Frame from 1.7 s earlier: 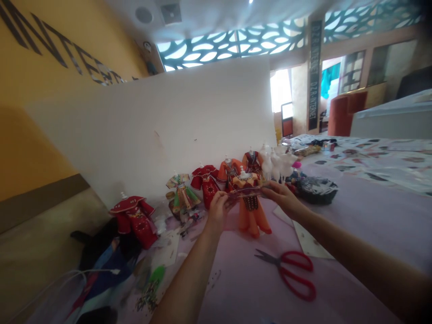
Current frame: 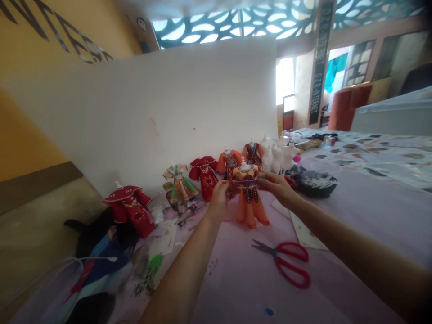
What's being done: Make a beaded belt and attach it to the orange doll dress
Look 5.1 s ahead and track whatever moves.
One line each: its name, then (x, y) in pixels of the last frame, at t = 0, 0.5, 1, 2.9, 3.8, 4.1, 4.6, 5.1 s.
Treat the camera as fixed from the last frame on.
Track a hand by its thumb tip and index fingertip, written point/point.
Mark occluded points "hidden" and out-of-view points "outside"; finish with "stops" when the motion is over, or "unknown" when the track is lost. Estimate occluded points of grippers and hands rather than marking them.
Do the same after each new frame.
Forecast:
purple beaded belt: (246, 185) (246, 185) (248, 185) (250, 189) (259, 195) (262, 200) (268, 200) (278, 202)
light orange doll dress on mannequin: (250, 199) (250, 199) (250, 199) (250, 199) (256, 203) (257, 205) (257, 205) (262, 213)
right hand: (256, 178)/(253, 178) (255, 178)/(252, 177) (253, 178)/(250, 178) (251, 180)/(247, 179) (253, 183)/(255, 184) (253, 184)/(256, 184) (264, 180)/(268, 183) (282, 181)/(286, 185)

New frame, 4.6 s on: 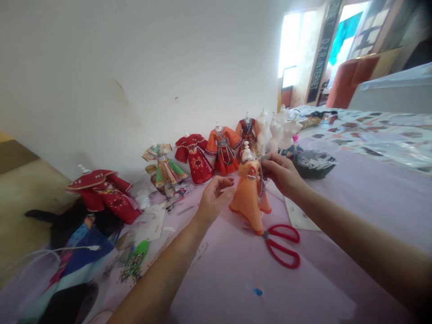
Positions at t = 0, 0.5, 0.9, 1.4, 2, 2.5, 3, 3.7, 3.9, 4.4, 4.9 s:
purple beaded belt: (263, 184) (274, 188) (289, 194) (287, 226) (271, 243) (260, 240) (255, 234) (243, 228) (236, 214) (228, 212) (218, 199)
light orange doll dress on mannequin: (249, 191) (255, 202) (248, 199) (225, 226) (221, 220) (220, 219) (208, 233) stops
left hand: (236, 188)/(230, 186) (256, 148)/(250, 156) (230, 141)/(230, 146) (211, 170)/(213, 173) (208, 167)/(212, 170) (202, 171)/(202, 162) (243, 265)/(238, 246) (224, 245)/(221, 242) (210, 237)/(209, 234) (199, 233)/(198, 231) (187, 213)/(186, 210)
right hand: (259, 162)/(263, 166) (281, 164)/(285, 168) (299, 166)/(302, 171) (297, 200)/(299, 200) (280, 216)/(283, 210) (270, 207)/(272, 209) (264, 200)/(266, 202) (260, 202)/(265, 205) (261, 195)/(264, 197) (255, 194)/(257, 195) (246, 192)/(249, 193)

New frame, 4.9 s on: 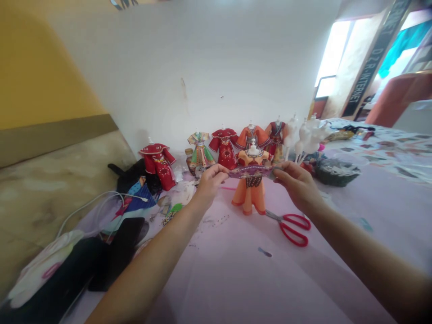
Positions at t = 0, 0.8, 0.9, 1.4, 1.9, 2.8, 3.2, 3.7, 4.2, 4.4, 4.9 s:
purple beaded belt: (252, 172) (251, 169) (252, 169) (254, 168) (255, 170) (259, 175) (258, 177) (260, 180) (263, 202) (260, 189) (274, 209)
light orange doll dress on mannequin: (251, 184) (251, 184) (251, 184) (251, 184) (251, 176) (257, 179) (253, 185) (254, 185) (263, 187) (268, 197) (282, 224)
left hand: (228, 177)/(227, 175) (234, 166)/(231, 165) (235, 165)/(233, 164) (239, 163)/(237, 162) (245, 161)/(243, 162) (250, 162)/(247, 164) (247, 163)/(245, 163) (253, 164)/(248, 166) (260, 176)/(255, 177) (261, 183)/(259, 188) (274, 199)/(276, 202)
right hand: (274, 170)/(276, 173) (267, 164)/(270, 167) (266, 163)/(269, 167) (261, 161)/(261, 160) (257, 162)/(253, 159) (265, 165)/(263, 165) (265, 168)/(262, 165) (261, 170)/(258, 170) (269, 185)/(269, 186) (275, 194)/(273, 199) (287, 217)/(281, 212)

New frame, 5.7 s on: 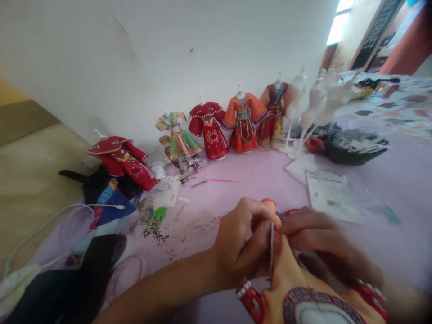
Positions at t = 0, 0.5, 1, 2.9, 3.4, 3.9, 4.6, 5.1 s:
purple beaded belt: (272, 245) (269, 239) (275, 244) (300, 252) (330, 251) (360, 268) (323, 270) (301, 261)
light orange doll dress on mannequin: (294, 283) (290, 280) (293, 282) (270, 272) (274, 265) (263, 242) (250, 223) (245, 215)
left hand: (268, 222)/(273, 230) (272, 219)/(271, 227) (282, 226)/(280, 227) (257, 255)/(261, 255) outside (310, 320)/(331, 302) (251, 170)/(264, 166) (237, 182)/(238, 166)
right hand: (300, 256)/(288, 251) (302, 269)/(276, 257) (300, 261)/(290, 250) (311, 241)/(307, 243) (341, 228)/(334, 222) (374, 239)/(382, 234) (336, 223)/(329, 226) (310, 219)/(302, 221)

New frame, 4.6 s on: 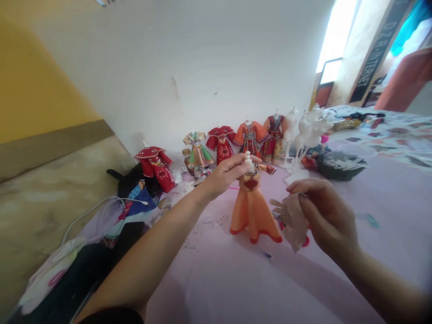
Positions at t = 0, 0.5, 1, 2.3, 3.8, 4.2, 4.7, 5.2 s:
purple beaded belt: (293, 221) (281, 216) (263, 216) (265, 217) (258, 222) (265, 247) (278, 260) (307, 276)
left hand: (253, 165)/(262, 165) (245, 173)/(246, 166) (246, 171)/(248, 167) (250, 238)/(246, 227) (238, 232)/(234, 227) (243, 265)/(238, 257) (241, 292)/(242, 280) (267, 288)/(260, 271)
right hand: (300, 195)/(295, 194) (287, 193)/(281, 192) (268, 192)/(265, 191) (280, 200)/(282, 201) (281, 208)/(285, 211) (286, 224)/(289, 227) (295, 243)/(300, 245) (316, 258)/(315, 257)

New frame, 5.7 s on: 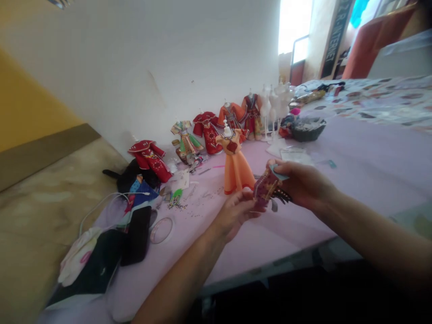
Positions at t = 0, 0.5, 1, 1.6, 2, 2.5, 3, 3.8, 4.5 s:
purple beaded belt: (267, 190) (265, 182) (266, 180) (263, 176) (256, 176) (244, 172) (236, 158) (232, 157) (231, 154)
left hand: (261, 203)/(257, 199) (252, 196)/(247, 195) (251, 193)/(251, 199) (246, 188)/(241, 194) (237, 187)/(232, 190) (226, 183)/(222, 181) (216, 163)/(212, 165) (213, 161)/(210, 162) (219, 152)/(216, 154)
right hand: (273, 171)/(275, 170) (278, 164)/(280, 165) (278, 160)/(281, 160) (277, 159)/(278, 155) (273, 162)/(276, 162) (262, 162)/(266, 165) (253, 151)/(257, 156) (250, 149)/(252, 152) (241, 146)/(245, 148)

